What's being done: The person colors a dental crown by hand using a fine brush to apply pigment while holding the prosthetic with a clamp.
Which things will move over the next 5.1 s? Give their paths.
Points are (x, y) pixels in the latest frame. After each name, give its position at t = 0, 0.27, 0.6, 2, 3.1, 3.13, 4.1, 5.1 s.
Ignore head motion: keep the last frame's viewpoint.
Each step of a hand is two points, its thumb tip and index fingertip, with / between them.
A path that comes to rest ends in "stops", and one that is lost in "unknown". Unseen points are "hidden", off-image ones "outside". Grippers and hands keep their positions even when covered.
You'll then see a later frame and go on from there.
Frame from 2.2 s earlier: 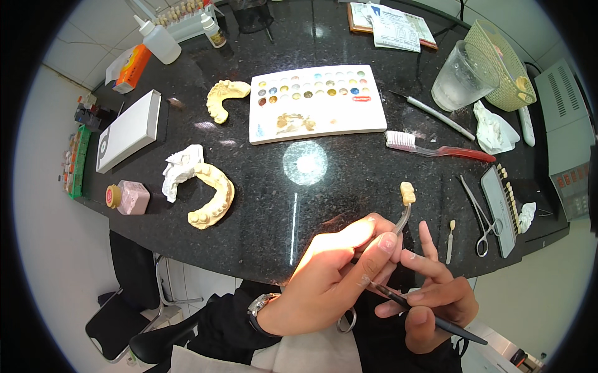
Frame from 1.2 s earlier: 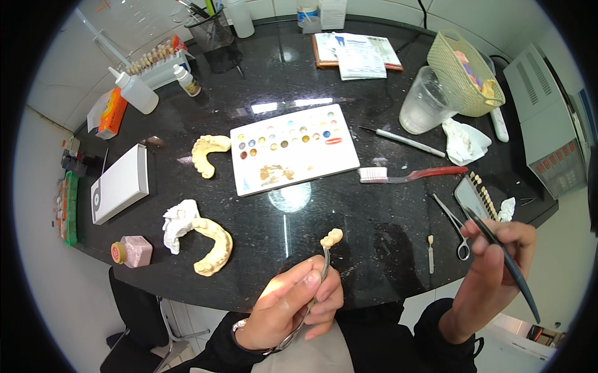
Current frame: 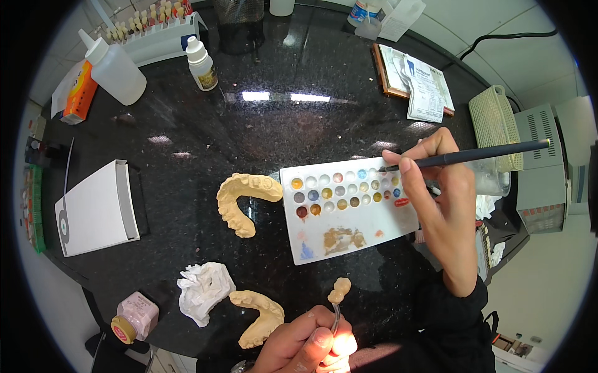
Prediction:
black fine-tipped brush: (465, 156) (463, 155) (463, 154) (415, 345) (422, 343) (422, 344) (422, 343) (431, 346)
curved steel locking clamp: (334, 328) (335, 328) (334, 327) (335, 337) (341, 333) (340, 333) (343, 331) (352, 333)
ivory dental crown: (339, 290) (341, 291) (340, 290) (346, 295) (349, 293) (348, 292) (351, 292) (359, 296)
left hand: (318, 337)/(329, 343) (321, 335)/(329, 348) (322, 336)/(329, 348) (319, 326)/(331, 352) (326, 324)/(343, 344) (325, 325)/(344, 344) (333, 323)/(350, 336) (343, 332)/(350, 345)
right hand: (407, 164)/(414, 163) (405, 167)/(413, 165) (406, 165)/(414, 164) (385, 349)/(410, 325) (392, 348)/(416, 324) (390, 348)/(415, 325) (390, 344)/(412, 328) (412, 353)/(429, 330)

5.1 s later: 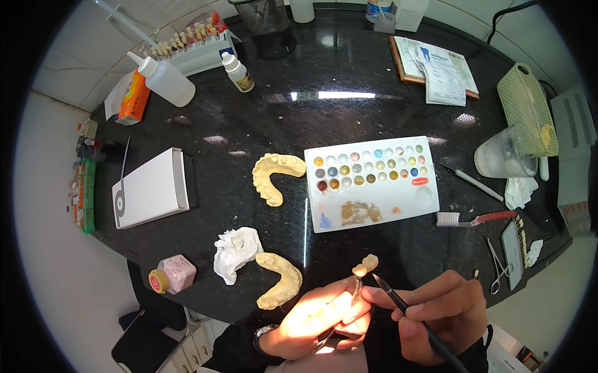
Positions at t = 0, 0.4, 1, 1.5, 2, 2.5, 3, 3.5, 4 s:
black fine-tipped brush: (422, 325) (444, 338) (474, 334) (491, 337) (489, 330) stops
curved steel locking clamp: (353, 301) (382, 317) (412, 309) (432, 310) (428, 303) (420, 308) stops
ivory dental crown: (365, 265) (395, 286) (430, 270) (450, 274) (444, 268) (435, 273) (438, 275) stops
left hand: (343, 296)/(352, 316) (377, 321)/(393, 324) (412, 302)/(427, 310) (434, 305)/(446, 308) (424, 296)/(435, 307) (416, 297)/(432, 311) (418, 297)/(428, 316) (421, 299)/(434, 308) (425, 300)/(422, 315)
right hand: (401, 329)/(422, 306) (423, 337)/(446, 315) (460, 319)/(474, 302) (483, 319)/(491, 302) (474, 317)/(483, 300) (468, 322)/(483, 306) stops

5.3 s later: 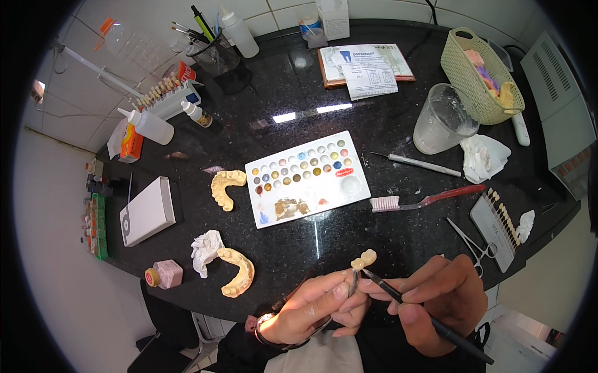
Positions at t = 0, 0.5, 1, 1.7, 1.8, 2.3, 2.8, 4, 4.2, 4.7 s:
ivory dental crown: (364, 259) (363, 259) (365, 258) (364, 258) (365, 259) (363, 259) (364, 258) (350, 261) stops
left hand: (338, 282)/(382, 288) (341, 279)/(364, 294) (341, 281)/(370, 291) (337, 283)/(379, 289) (340, 280)/(383, 287) (339, 282)/(350, 307) (340, 278)/(353, 305) (334, 284)/(366, 294) (336, 285)/(370, 293) (336, 282)/(360, 299)
right hand: (402, 306)/(421, 286) (396, 307)/(416, 287) (402, 304)/(420, 282) (393, 310)/(410, 288) (397, 307)/(414, 285) (400, 306)/(423, 286) (395, 306)/(412, 290) (393, 306)/(406, 290) (395, 304)/(408, 290) (399, 304)/(410, 288)

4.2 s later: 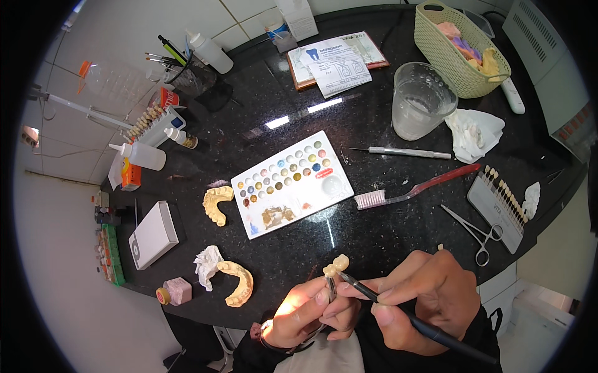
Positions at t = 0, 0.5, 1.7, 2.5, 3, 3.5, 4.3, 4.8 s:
black fine-tipped brush: (419, 324) (418, 322) (416, 324) (419, 318) (415, 322) (418, 318) (501, 314) (502, 285)
curved steel locking clamp: (331, 299) (331, 299) (332, 297) (332, 298) (325, 297) (330, 296) (403, 317) (415, 308)
ivory dental crown: (336, 266) (337, 265) (337, 262) (338, 262) (334, 261) (339, 259) (423, 287) (430, 282)
left hand: (319, 290)/(361, 295) (318, 288)/(350, 301) (321, 285)/(343, 302) (319, 287)/(344, 302) (309, 288)/(319, 312) (315, 284)/(344, 305) (400, 306)/(396, 330) (412, 298)/(407, 323)
right hand: (376, 309)/(388, 294) (381, 308)/(390, 291) (374, 307)/(385, 293) (377, 305)/(390, 289) (371, 306)/(387, 290) (379, 306)/(392, 287) (506, 289)/(505, 275) (494, 270)/(501, 261)

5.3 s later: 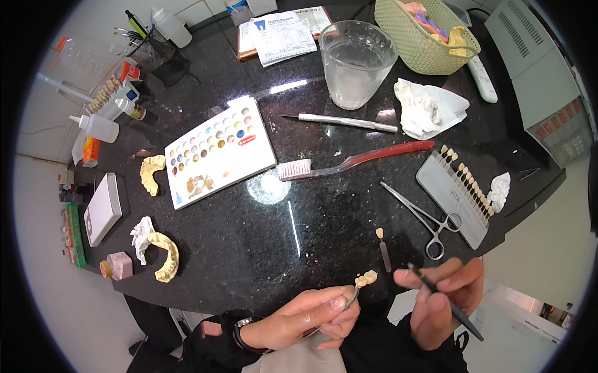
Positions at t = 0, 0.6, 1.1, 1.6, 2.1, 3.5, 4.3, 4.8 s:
black fine-tipped brush: (448, 304) (412, 337) (410, 343) (406, 342) (405, 342) (413, 347) (388, 347) (386, 349)
curved steel locking clamp: (346, 307) (344, 316) (347, 312) (343, 317) (345, 315) (342, 315) (328, 317) (327, 317)
ivory dental crown: (366, 278) (366, 287) (367, 279) (365, 279) (361, 276) (359, 273) (344, 286) (343, 285)
left hand: (341, 294)/(339, 323) (337, 303)/(351, 325) (343, 307)/(352, 324) (342, 310)/(367, 312) (345, 307)/(355, 318) (339, 301)/(342, 323) (320, 307)/(325, 331) (320, 306)/(325, 330)
right hand: (439, 295)/(444, 278) (398, 333)/(415, 310) (398, 338)/(418, 315) (388, 332)/(412, 313) (386, 331)/(409, 311) (398, 337)/(418, 311) (364, 339)/(387, 321) (361, 342)/(384, 324)

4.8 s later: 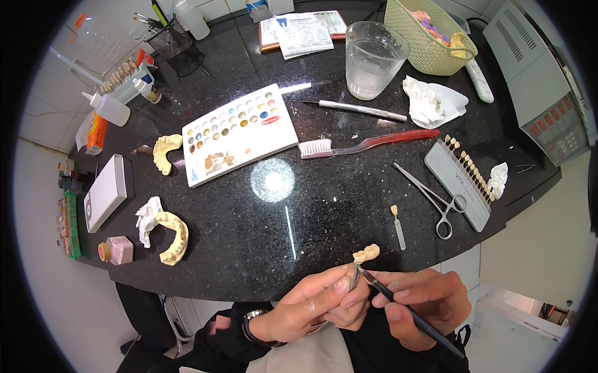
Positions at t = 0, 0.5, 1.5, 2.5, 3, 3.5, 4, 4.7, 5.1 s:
black fine-tipped brush: (414, 315) (417, 315) (421, 320) (426, 320) (426, 317) (406, 306) (363, 323) (347, 323) (354, 325)
curved steel locking clamp: (351, 288) (354, 289) (357, 291) (358, 290) (357, 288) (322, 278) (289, 280) (275, 279) (278, 284)
ivory dental crown: (366, 254) (370, 255) (373, 258) (372, 258) (370, 254) (328, 245) (297, 250) (285, 248) (289, 253)
left hand: (345, 275)/(348, 304) (347, 277)/(350, 305) (349, 280)/(351, 307) (350, 283)/(352, 304) (348, 275)/(349, 300) (307, 269)/(319, 299) (270, 278)/(291, 300) (256, 270)/(277, 300) (261, 274)/(278, 302)
right hand: (389, 309)/(408, 290) (393, 308)/(412, 289) (400, 312)/(416, 293) (408, 313)/(424, 288) (415, 311)/(430, 287) (386, 293)/(406, 270) (328, 305)/(367, 280) (308, 301)/(345, 282) (320, 303)/(353, 282)

